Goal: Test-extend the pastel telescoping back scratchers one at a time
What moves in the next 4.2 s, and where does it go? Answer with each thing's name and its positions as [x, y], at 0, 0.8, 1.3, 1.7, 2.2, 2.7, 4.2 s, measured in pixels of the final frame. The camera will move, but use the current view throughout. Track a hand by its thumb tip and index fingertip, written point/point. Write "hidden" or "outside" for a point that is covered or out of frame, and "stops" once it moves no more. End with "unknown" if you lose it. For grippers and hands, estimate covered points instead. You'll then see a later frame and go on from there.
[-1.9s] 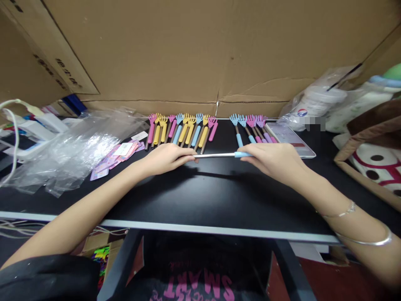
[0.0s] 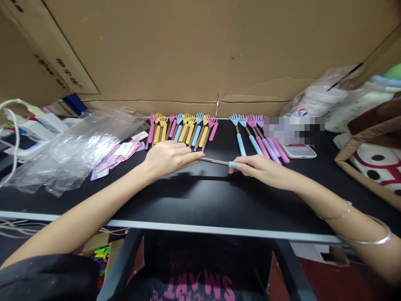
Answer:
left hand: [200, 159]/[201, 154] [201, 165]/[202, 171] [200, 158]/[200, 153] [199, 158]/[204, 154] [203, 165]/[205, 168] [204, 163]/[206, 160] [203, 166]/[206, 165]
right hand: [232, 165]/[230, 174] [233, 162]/[233, 158] [232, 162]/[230, 161] [230, 167]/[229, 173] [233, 164]/[234, 160] [234, 160]/[234, 155] [232, 162]/[235, 158]

